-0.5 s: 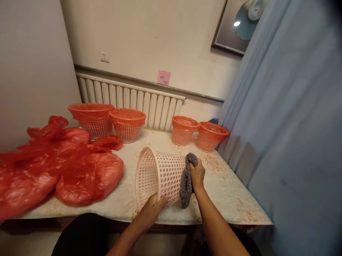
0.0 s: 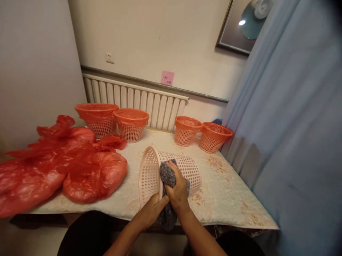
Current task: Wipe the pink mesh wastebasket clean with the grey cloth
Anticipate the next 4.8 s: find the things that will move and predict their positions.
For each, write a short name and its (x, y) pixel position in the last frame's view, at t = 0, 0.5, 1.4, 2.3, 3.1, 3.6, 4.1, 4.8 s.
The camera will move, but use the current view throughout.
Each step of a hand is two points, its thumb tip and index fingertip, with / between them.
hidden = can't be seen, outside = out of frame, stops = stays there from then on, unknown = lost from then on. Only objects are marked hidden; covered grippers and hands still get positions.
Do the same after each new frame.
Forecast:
grey cloth: (168, 186) (179, 182) (187, 188) (194, 181) (193, 182) (190, 184) (171, 189) (190, 181)
left hand: (170, 193)/(174, 186) (170, 195)/(176, 189) (174, 184)/(178, 178) (179, 195)/(182, 184) (175, 180)/(181, 176) (174, 182)/(183, 179) (173, 181)/(178, 176) (175, 192)/(182, 187)
right hand: (169, 182)/(168, 164) (178, 162)/(178, 154) (190, 171)/(192, 161) (195, 164)/(195, 157) (195, 166)/(197, 159) (194, 168)/(196, 161) (170, 173)/(166, 157) (193, 166)/(195, 159)

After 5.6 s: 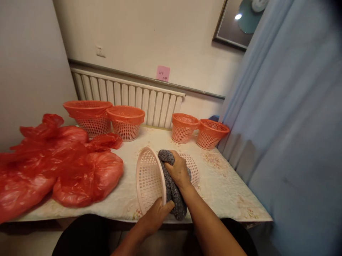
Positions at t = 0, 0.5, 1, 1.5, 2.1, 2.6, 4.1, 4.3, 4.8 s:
pink mesh wastebasket: (162, 178) (163, 180) (165, 181) (165, 180) (165, 176) (169, 175) stops
grey cloth: (170, 183) (174, 192) (186, 183) (191, 185) (175, 184) (189, 177) (185, 182) (178, 180) (189, 179)
left hand: (175, 200)/(180, 193) (171, 177)/(177, 170) (176, 177)/(181, 170) (179, 184)/(183, 177) (177, 184)/(180, 177) (179, 189)/(179, 180) (178, 179)/(180, 173) (177, 179)/(178, 174) (187, 198)/(188, 195)
right hand: (167, 163)/(165, 153) (172, 173)/(171, 158) (185, 164)/(185, 155) (195, 170)/(197, 162) (176, 176)/(172, 159) (193, 161)/(194, 154) (186, 166)/(186, 155) (177, 179)/(174, 162) (189, 163)/(189, 153)

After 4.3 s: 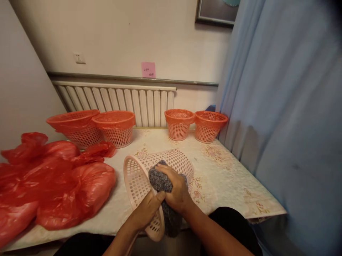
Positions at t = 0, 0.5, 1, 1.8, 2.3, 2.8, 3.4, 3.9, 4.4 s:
grey cloth: (164, 188) (183, 183) (165, 186) (185, 180) (165, 184) (181, 186) (184, 183) (184, 185) (182, 185)
left hand: (163, 188)/(168, 179) (175, 209)/(180, 203) (171, 211)/(177, 195) (174, 199)/(176, 183) (174, 205)/(178, 186) (174, 222)/(181, 197) (176, 200)/(178, 179) (177, 205)/(181, 184) (174, 211)/(180, 187)
right hand: (164, 187)/(158, 168) (181, 163)/(181, 153) (168, 181)/(165, 163) (186, 162)/(187, 153) (169, 186)/(162, 166) (180, 168)/(178, 155) (185, 164)/(186, 154) (185, 166)/(185, 156) (182, 167)/(183, 157)

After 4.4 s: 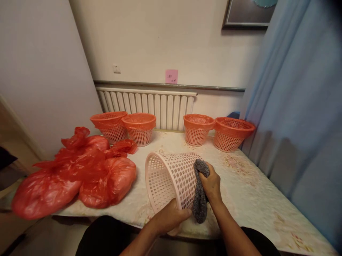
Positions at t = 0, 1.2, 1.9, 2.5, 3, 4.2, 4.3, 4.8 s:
grey cloth: (200, 191) (201, 188) (196, 193) (188, 192) (184, 189) (184, 189) (184, 189) (203, 186)
left hand: (192, 214)/(199, 191) (192, 207)/(198, 186) (189, 221)/(197, 202) (186, 226)/(197, 200) (189, 216)/(194, 197) (184, 218)/(193, 197) (183, 220)/(193, 199) (186, 226)/(196, 202)
right hand: (201, 172)/(202, 161) (203, 169)/(205, 159) (196, 174)/(195, 160) (191, 182)/(189, 165) (186, 188)/(182, 169) (185, 188)/(182, 169) (183, 190)/(179, 171) (206, 168)/(208, 159)

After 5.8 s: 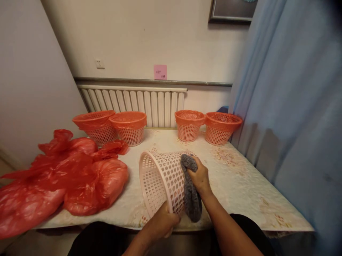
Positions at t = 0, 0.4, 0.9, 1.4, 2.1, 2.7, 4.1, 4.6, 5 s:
grey cloth: (190, 187) (191, 186) (185, 190) (194, 181) (193, 182) (191, 182) (172, 191) (197, 183) (192, 185)
right hand: (190, 169)/(189, 156) (191, 170)/(190, 156) (186, 173)/(183, 158) (195, 164)/(197, 154) (194, 165)/(195, 154) (193, 167)/(194, 155) (175, 192)/(167, 171) (198, 163)/(199, 154) (192, 168)/(192, 156)

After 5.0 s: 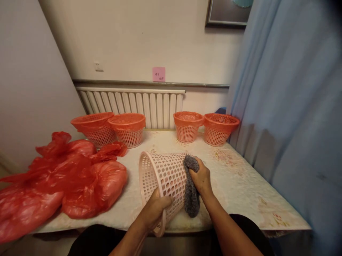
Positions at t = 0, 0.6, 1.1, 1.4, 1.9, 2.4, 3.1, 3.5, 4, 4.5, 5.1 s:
grey cloth: (191, 186) (190, 188) (195, 183) (186, 191) (192, 189) (192, 186) (193, 186) (194, 184) (193, 186) (174, 186) (196, 183)
left hand: (176, 199)/(179, 177) (181, 217)/(186, 195) (181, 200)/(183, 181) (181, 208)/(185, 183) (185, 228)/(194, 202) (184, 203)/(185, 182) (181, 227)/(189, 202) (185, 204)/(186, 187) (187, 206)/(188, 189) (181, 211)/(184, 191) (183, 216)/(185, 196)
right hand: (191, 168)/(191, 157) (190, 170)/(189, 157) (197, 164)/(199, 155) (188, 174)/(186, 159) (190, 170)/(189, 157) (193, 168)/(194, 157) (193, 167)/(194, 156) (196, 164)/(198, 156) (196, 167)/(198, 157) (178, 189)/(173, 170) (199, 163)/(201, 156)

